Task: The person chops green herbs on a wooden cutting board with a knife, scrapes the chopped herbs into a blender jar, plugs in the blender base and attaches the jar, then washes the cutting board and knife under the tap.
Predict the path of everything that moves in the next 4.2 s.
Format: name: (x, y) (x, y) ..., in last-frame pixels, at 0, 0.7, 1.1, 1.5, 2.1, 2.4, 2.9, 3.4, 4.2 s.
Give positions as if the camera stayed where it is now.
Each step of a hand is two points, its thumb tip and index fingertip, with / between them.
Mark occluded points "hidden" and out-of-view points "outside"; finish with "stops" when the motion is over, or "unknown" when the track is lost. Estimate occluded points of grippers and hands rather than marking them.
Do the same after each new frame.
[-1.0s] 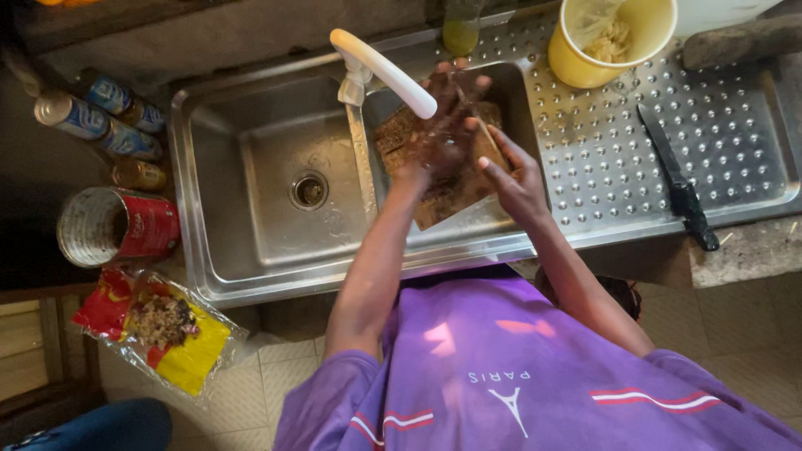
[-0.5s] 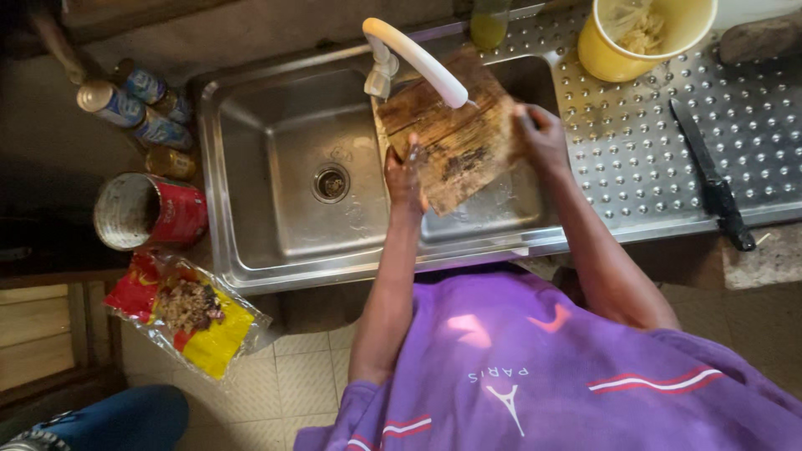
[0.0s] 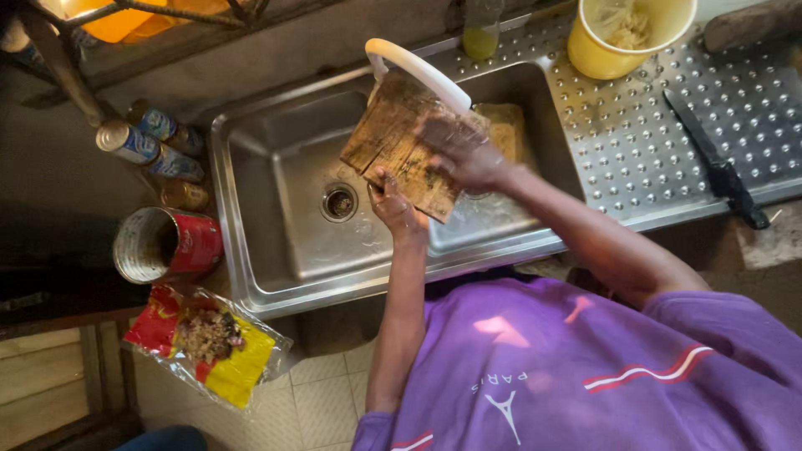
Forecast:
wooden cutting board: (411, 145) (445, 158) (515, 131) (574, 101) (712, 87) (792, 73) outside (767, 150) (745, 156)
black-handled knife: (716, 160) (716, 160) (716, 160) (716, 160) (750, 191) (732, 188) (695, 181) (675, 194) (658, 190)
left hand: (384, 167)/(382, 156) (393, 170)/(405, 157) (482, 161)/(477, 159) (533, 189)/(534, 177) (756, 189)/(737, 174) (782, 183)/(749, 163) (729, 202)/(684, 171) (712, 221)/(672, 199) (693, 212)/(661, 202)
right hand: (432, 164)/(419, 136) (458, 125)/(484, 123) (522, 120)/(547, 115) (592, 120)/(626, 94) (742, 125)/(778, 81) outside outside outside (761, 177)/(782, 155)

